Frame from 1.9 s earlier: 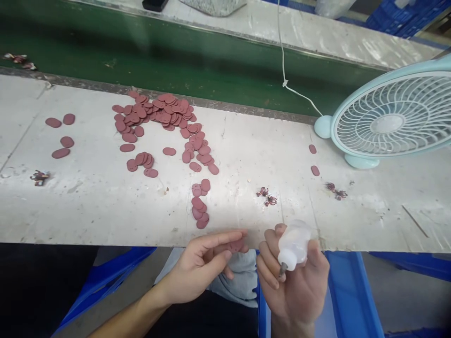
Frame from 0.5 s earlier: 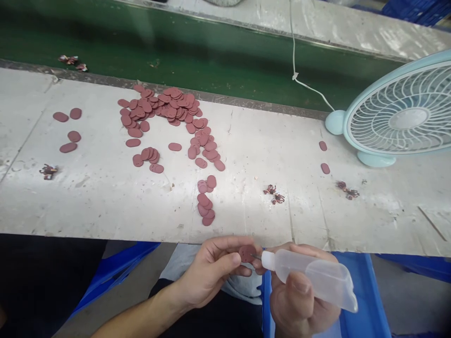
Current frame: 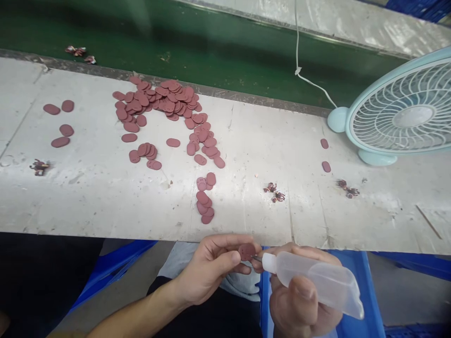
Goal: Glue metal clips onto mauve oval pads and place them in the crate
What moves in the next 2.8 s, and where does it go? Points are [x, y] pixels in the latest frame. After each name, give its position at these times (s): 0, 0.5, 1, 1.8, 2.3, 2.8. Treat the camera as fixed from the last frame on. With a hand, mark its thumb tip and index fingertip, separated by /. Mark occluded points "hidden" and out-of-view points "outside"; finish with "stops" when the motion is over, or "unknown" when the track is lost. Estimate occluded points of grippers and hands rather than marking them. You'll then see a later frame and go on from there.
clear plastic glue bottle: [316, 280] [316, 283] [337, 225] [337, 211] stops
mauve oval pad: [246, 251] [245, 251] [243, 249] [234, 243] [232, 240] [239, 250]
small metal clip: [279, 196] [279, 196] [279, 196] [281, 204] [271, 253] [251, 250]
left hand: [243, 253]/[252, 240] [242, 252]/[249, 238] [240, 252]/[250, 238] [230, 243]/[239, 231] [231, 246]/[237, 228] [234, 261]/[239, 239]
right hand: [295, 268]/[300, 248] [296, 277]/[287, 232] [348, 224]/[325, 207] [279, 203]/[282, 203] [267, 254]/[264, 247] [245, 255]/[240, 250]

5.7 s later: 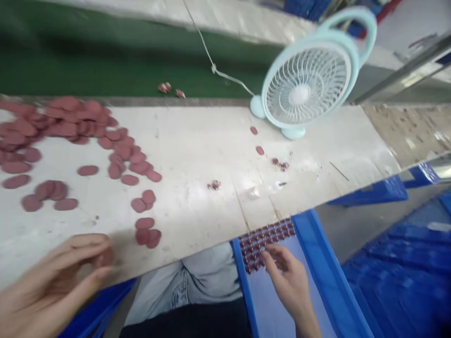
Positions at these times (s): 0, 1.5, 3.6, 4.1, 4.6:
clear plastic glue bottle: [259, 191] hidden hidden [219, 263] [233, 254]
mauve oval pad: hidden [73, 262] [188, 257] [186, 258] [185, 258]
right hand: [263, 255]/[263, 251] [199, 155]/[200, 150] unknown

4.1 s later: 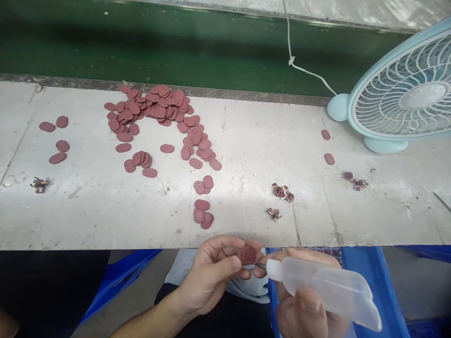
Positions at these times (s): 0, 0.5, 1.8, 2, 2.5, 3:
clear plastic glue bottle: [324, 287] [333, 281] [337, 209] stops
small metal clip: [273, 214] [273, 214] [261, 258] [256, 255] [252, 251] [253, 250]
left hand: [242, 259]/[243, 246] [243, 259]/[244, 246] [242, 261]/[241, 247] [244, 265]/[240, 252] [245, 263]/[240, 267] [244, 263]/[241, 267]
right hand: [304, 280]/[300, 253] [313, 282]/[300, 249] [262, 269]/[259, 255] [254, 265]/[251, 250] [253, 262]/[245, 245] [253, 261]/[246, 244]

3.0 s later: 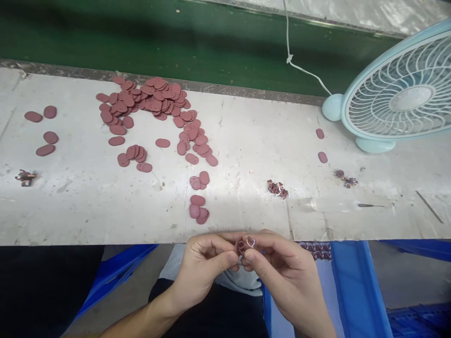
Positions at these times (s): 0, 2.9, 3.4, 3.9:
mauve oval pad: [240, 246] [284, 277] [284, 277] hidden
small metal clip: [247, 243] [287, 275] [287, 275] hidden
right hand: [247, 254]/[241, 237] [283, 275]/[286, 275] [285, 275]/[287, 276] [350, 270]/[317, 266]

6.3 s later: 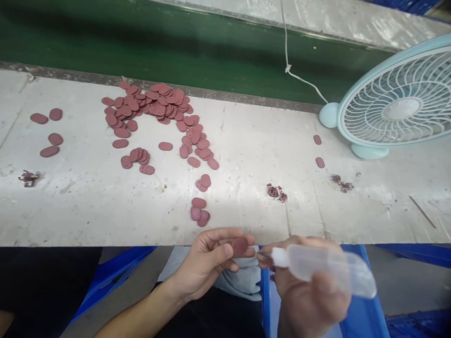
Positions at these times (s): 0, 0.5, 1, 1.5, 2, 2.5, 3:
clear plastic glue bottle: [324, 267] [333, 209] stops
mauve oval pad: [239, 246] [231, 239] [228, 240] [236, 246] [237, 249] [239, 247] [240, 246]
small metal clip: [273, 191] [273, 191] [272, 191] [253, 250] [246, 246] [247, 246] [250, 247]
left hand: [235, 244]/[242, 233] [228, 237]/[235, 228] [226, 237]/[233, 229] [234, 255]/[238, 237] [235, 260]/[229, 253] [235, 255]/[235, 257] [237, 253]/[236, 259]
right hand: [334, 263]/[313, 238] [346, 217]/[331, 196] [272, 192]/[269, 192] [252, 261]/[248, 251] [243, 259]/[239, 255] [243, 265]/[242, 255] [246, 262]/[242, 252]

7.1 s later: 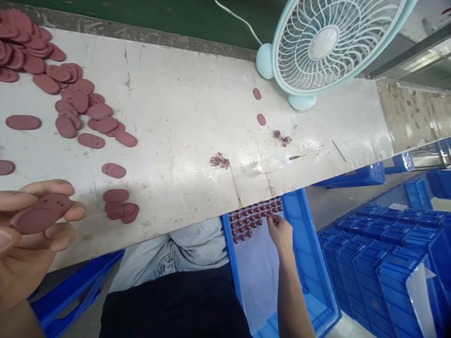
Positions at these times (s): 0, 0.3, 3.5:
clear plastic glue bottle: [268, 164] [268, 164] [241, 195]
right hand: [268, 214]/[269, 216] [303, 209]/[282, 214] [266, 186]/[243, 185]

